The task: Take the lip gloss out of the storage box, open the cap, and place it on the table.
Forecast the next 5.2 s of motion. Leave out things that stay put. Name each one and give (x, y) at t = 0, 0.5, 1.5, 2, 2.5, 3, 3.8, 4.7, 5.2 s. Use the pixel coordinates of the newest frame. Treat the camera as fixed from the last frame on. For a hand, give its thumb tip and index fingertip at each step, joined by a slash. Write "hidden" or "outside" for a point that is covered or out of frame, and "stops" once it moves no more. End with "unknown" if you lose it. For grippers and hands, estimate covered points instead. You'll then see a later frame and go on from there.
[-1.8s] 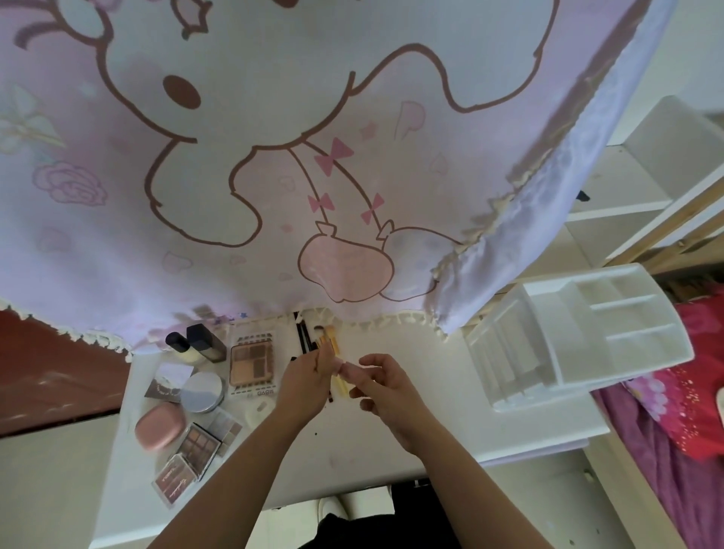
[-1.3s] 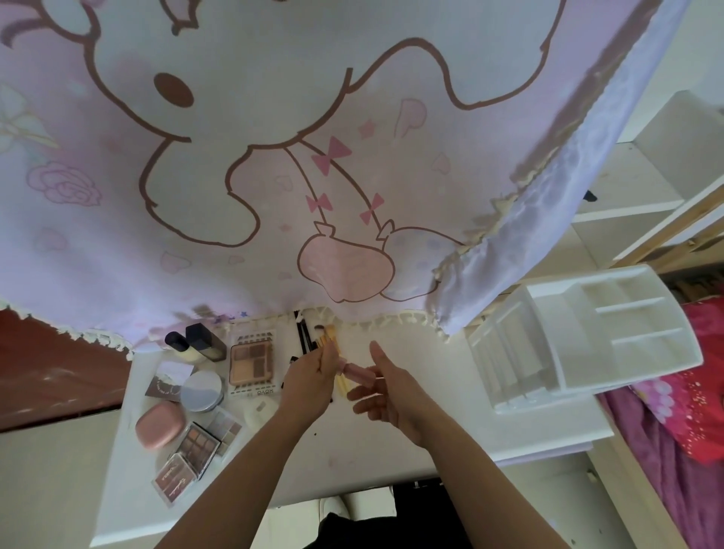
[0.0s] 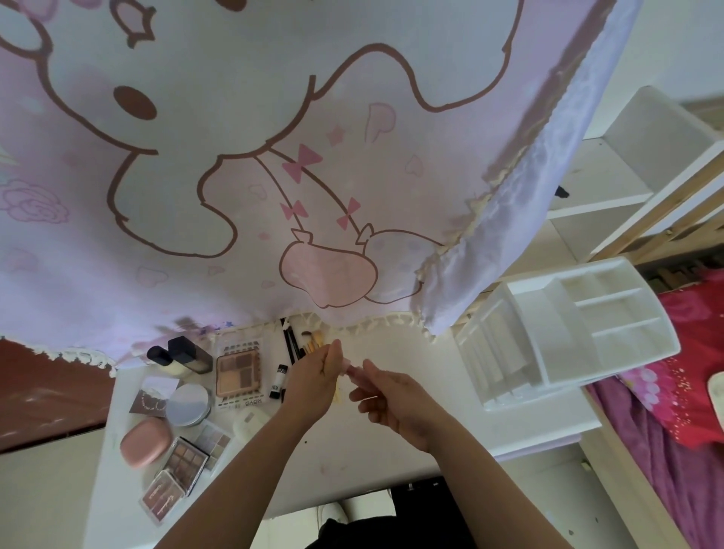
pink lip gloss tube: (363, 380) (400, 373) (444, 362) (443, 351) (439, 350) stops
pink lip gloss cap with wand: (344, 366) (340, 360) (391, 373) (411, 357) (418, 352) stops
cream lip gloss tube: hidden hidden (287, 414) (287, 414) (287, 414) (287, 414) (287, 414) (323, 401) (334, 396)
black lip gloss cap with wand: hidden hidden (287, 395) (287, 395) (287, 395) (287, 395) (287, 395) (341, 401) (349, 400)
left hand: (336, 341)/(341, 373) (327, 334)/(341, 360) (392, 385)/(389, 377) (414, 362)/(411, 357) (421, 357)/(418, 351) (407, 375)/(397, 352) (283, 431)/(277, 419) (308, 383)/(314, 403) (319, 354)/(320, 395)
right hand: (365, 360)/(345, 375) (392, 382)/(391, 363) (442, 355)/(442, 361) (435, 351)/(438, 348) (435, 353)/(435, 348) (436, 368)/(445, 354) (327, 408)/(324, 387) (345, 384)/(331, 371) (361, 384)/(345, 362)

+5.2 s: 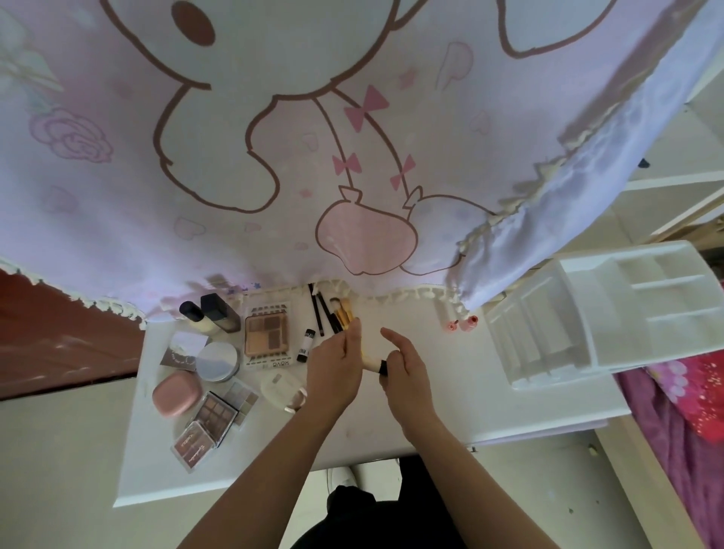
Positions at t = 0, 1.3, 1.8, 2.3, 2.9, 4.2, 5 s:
cream lip gloss tube: (370, 363) (368, 356) (355, 339) (425, 358) (446, 340) (457, 342) (457, 342)
black lip gloss cap with wand: (384, 368) (390, 358) (427, 350) (485, 355) (475, 343) stops
white lip gloss tube: (304, 351) (304, 351) (304, 351) (304, 351) (304, 351) hidden (359, 366)
black-and-white lip gloss cap with wand: (310, 334) (310, 334) (310, 334) (310, 334) (310, 334) (310, 334) (341, 367)
left hand: (358, 320)/(357, 361) (339, 328)/(338, 362) (346, 320)/(358, 350) (428, 359)/(430, 358) (452, 344)/(449, 331) (324, 360)/(313, 345) (341, 368)/(337, 354)
right hand: (397, 353)/(381, 330) (388, 340)/(376, 350) (430, 354)/(427, 344) (478, 360)/(480, 351) (474, 348)/(476, 338) (384, 365)/(385, 352) (372, 354)/(370, 373)

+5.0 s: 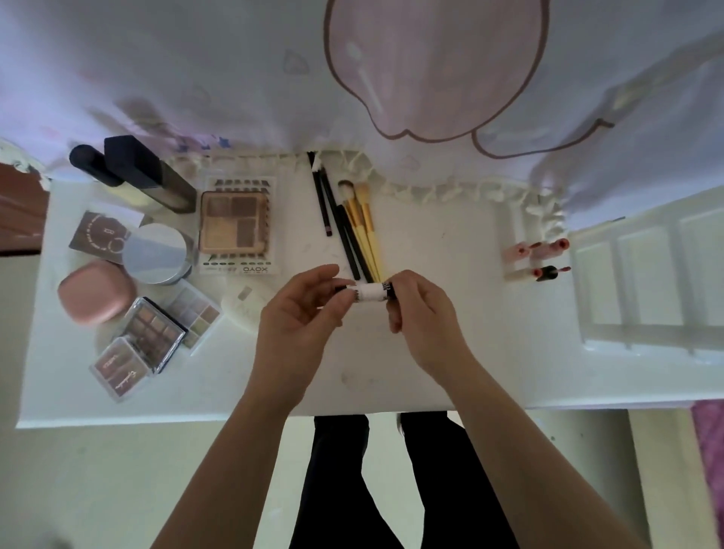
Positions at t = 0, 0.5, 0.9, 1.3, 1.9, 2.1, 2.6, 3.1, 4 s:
white lip gloss tube: (374, 292) (418, 327) (424, 333) (439, 329) (512, 321) (544, 319) (560, 299) stops
black-and-white lip gloss cap with wand: (347, 293) (397, 328) (407, 332) (402, 326) (451, 322) (465, 323) (507, 308) (517, 304) (527, 299)
left hand: (347, 296)/(343, 272) (381, 303)/(386, 341) (392, 302)/(387, 348) (388, 297)/(377, 345) (448, 335)/(447, 323) (472, 343)/(469, 319) (513, 317)/(512, 303) (524, 314)/(511, 292) (477, 328)/(453, 298)
right hand: (397, 277)/(391, 306) (439, 300)/(450, 349) (428, 312)/(431, 327) (447, 329)/(436, 319) (508, 333)/(500, 319) (532, 325)/(543, 312) (549, 304)/(555, 293) (544, 306)/(554, 295) (539, 347)/(539, 332)

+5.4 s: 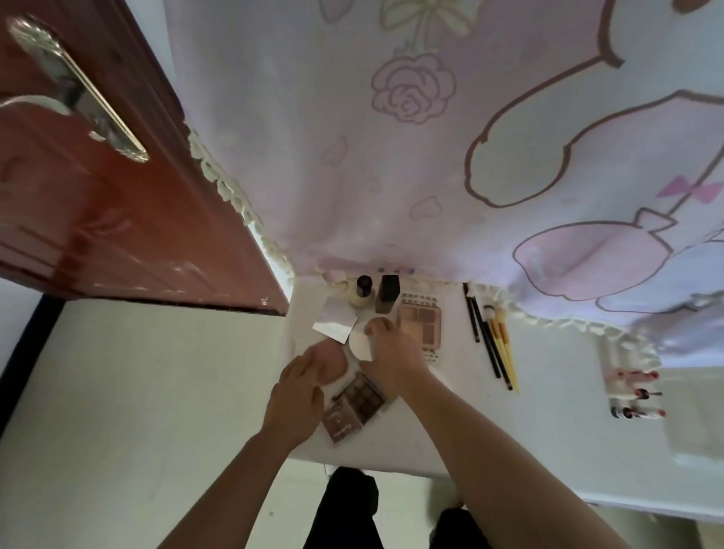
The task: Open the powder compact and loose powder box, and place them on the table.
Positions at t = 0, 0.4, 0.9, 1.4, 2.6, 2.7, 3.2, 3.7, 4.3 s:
round loose powder jar: (366, 340) (416, 365) (541, 392) (559, 429) (598, 447) (595, 444) (604, 440) (598, 435) (580, 430)
round silver powder lid: (363, 338) (421, 364) (554, 389) (566, 424) (605, 438) (601, 435) (606, 434) (601, 428) (589, 429)
left hand: (314, 388)/(320, 353) (411, 406)/(381, 326) (558, 432)/(529, 358) (578, 426)/(549, 394) (625, 432)/(595, 416) (618, 424)/(583, 407) (619, 452)/(602, 390) (586, 426)/(585, 396) (579, 415)/(566, 397)
right hand: (361, 362)/(368, 332) (422, 372)/(414, 357) (589, 377)/(546, 366) (583, 474)/(562, 368) (610, 482)/(601, 385) (607, 478)/(602, 384) (657, 404)/(577, 390) (623, 416)/(587, 384) (597, 466)/(583, 376)

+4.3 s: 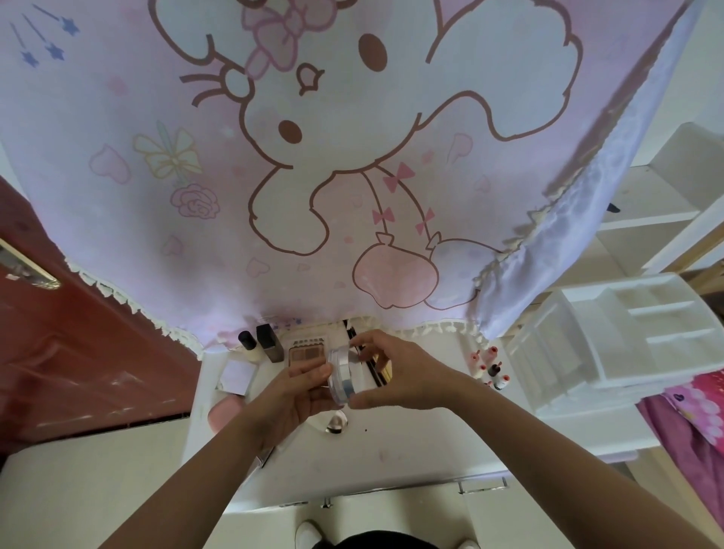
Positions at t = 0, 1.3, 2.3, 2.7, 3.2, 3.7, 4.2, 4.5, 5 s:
round loose powder jar: (337, 377) (319, 371) (444, 381) (436, 355) (444, 350) stops
round silver powder lid: (347, 376) (404, 374) (491, 429) (458, 401) (456, 388) stops
left hand: (335, 367)/(351, 365) (309, 365)/(322, 366) (457, 402)/(435, 368) (448, 377)/(428, 345) (446, 366)/(424, 336) (406, 371)/(402, 349) (286, 418)/(273, 399) (244, 433)/(236, 413) (232, 426)/(222, 404)
right hand: (348, 397)/(350, 344) (394, 395)/(406, 345) (480, 442)/(507, 413) (452, 420)/(479, 392) (460, 406)/(474, 397) (452, 408)/(458, 413) (347, 399)/(349, 389) (302, 402)/(303, 388) (262, 412)/(265, 400)

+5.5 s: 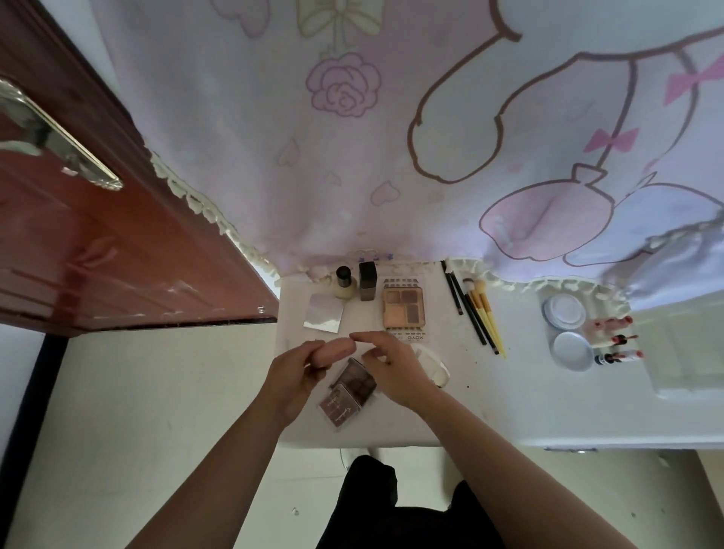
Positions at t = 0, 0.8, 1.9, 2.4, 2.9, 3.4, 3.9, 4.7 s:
pink powder compact: (331, 352) (493, 348) (538, 344) (558, 348) (555, 347) (560, 344) (549, 338) (532, 331)
left hand: (321, 346)/(331, 348) (492, 336)/(480, 330) (543, 345)/(542, 344) (577, 358)/(570, 351) (548, 332)/(564, 341) (553, 353)/(555, 344) (542, 344)/(555, 338) (520, 333)/(524, 334)
right hand: (370, 355)/(351, 336) (535, 351)/(514, 341) (585, 358)/(567, 338) (588, 352)/(576, 345) (622, 324)/(611, 318) (603, 356)/(591, 350) (571, 368)/(565, 360) (571, 374)/(558, 362)

